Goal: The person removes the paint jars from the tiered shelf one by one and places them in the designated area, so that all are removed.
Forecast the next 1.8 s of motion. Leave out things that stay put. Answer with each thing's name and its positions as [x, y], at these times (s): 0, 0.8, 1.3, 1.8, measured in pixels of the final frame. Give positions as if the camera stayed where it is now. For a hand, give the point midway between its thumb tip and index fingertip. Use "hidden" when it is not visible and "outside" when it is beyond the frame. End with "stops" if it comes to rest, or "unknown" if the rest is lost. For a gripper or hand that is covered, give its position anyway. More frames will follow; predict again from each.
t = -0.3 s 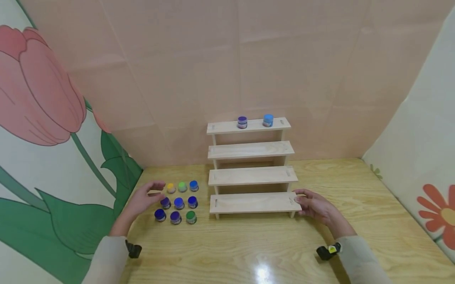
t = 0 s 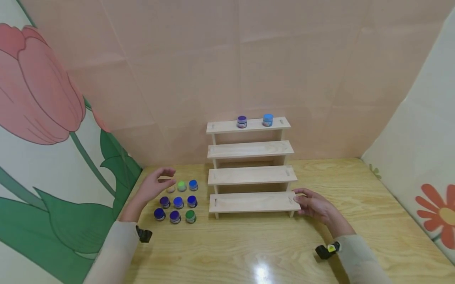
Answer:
left hand: [183, 175] [211, 142] [230, 126] [243, 118]

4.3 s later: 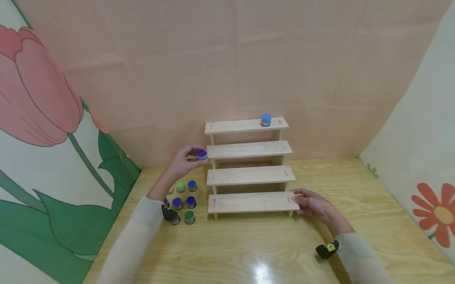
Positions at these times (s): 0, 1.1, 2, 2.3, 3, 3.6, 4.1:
purple paint jar: hidden [186, 184] [185, 211] [186, 217] [185, 231] [187, 235] [188, 235]

